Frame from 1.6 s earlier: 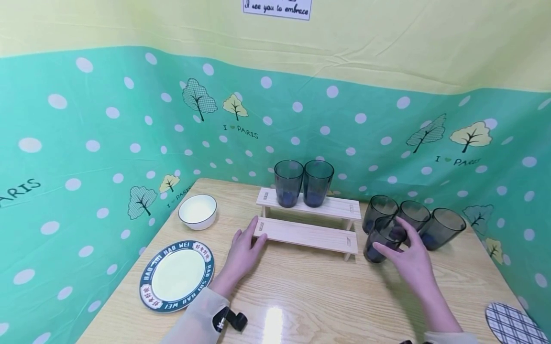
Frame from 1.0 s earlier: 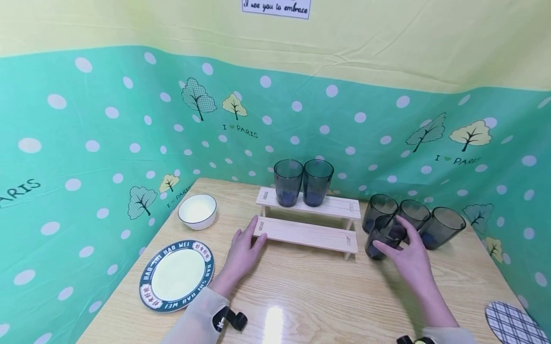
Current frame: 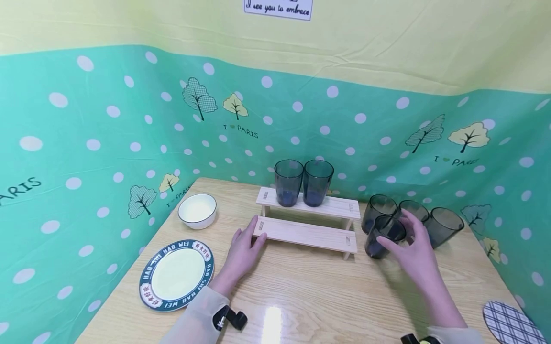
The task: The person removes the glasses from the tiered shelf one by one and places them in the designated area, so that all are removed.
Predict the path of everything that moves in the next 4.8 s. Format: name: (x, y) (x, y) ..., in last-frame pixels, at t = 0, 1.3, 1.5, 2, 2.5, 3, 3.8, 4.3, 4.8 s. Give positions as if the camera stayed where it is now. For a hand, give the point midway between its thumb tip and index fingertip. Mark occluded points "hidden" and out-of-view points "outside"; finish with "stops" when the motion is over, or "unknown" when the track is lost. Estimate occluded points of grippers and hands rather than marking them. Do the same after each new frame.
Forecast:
dark tinted glass: (317, 183) (317, 183) (317, 183) (317, 183) (317, 183) (317, 183) (320, 185) (330, 191) (344, 202)
right hand: (391, 223) (332, 176) (325, 173) (318, 169) (316, 169) (316, 170) (319, 172) (329, 178) (344, 188)

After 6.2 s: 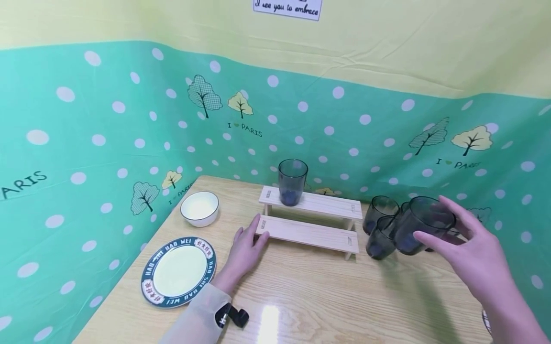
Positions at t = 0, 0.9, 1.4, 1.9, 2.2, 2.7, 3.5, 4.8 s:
dark tinted glass: (421, 226) (438, 242) (428, 245) (421, 245) stops
right hand: (427, 215) (451, 229) (437, 232) (427, 232) (426, 233) (424, 233) (421, 209) (340, 178)

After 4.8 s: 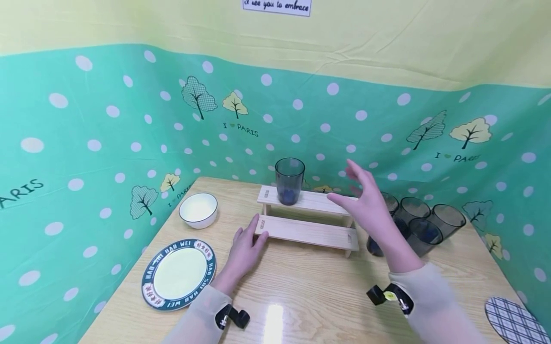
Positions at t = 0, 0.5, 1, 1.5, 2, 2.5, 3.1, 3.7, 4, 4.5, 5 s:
dark tinted glass: (289, 181) (289, 181) (289, 181) (289, 181) (289, 181) (289, 181) (295, 185) (322, 192) (340, 200) (370, 215) (401, 231)
right hand: (337, 176) (312, 171) (295, 170) (287, 169) (284, 169) (285, 169) (291, 173) (320, 181) (337, 187) (371, 203) (403, 218)

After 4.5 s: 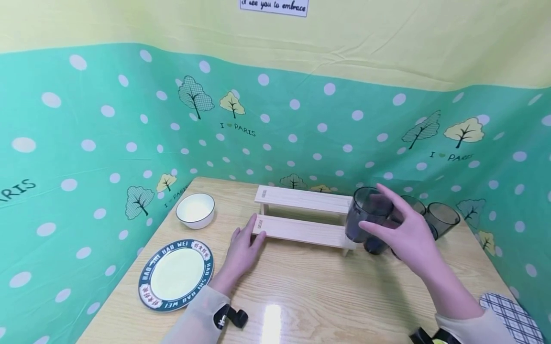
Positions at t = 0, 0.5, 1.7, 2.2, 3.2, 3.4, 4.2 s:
dark tinted glass: (367, 214) (397, 229) (459, 249) (460, 251) (446, 247) stops
right hand: (368, 202) (399, 216) (469, 233) (471, 238) (456, 233) stops

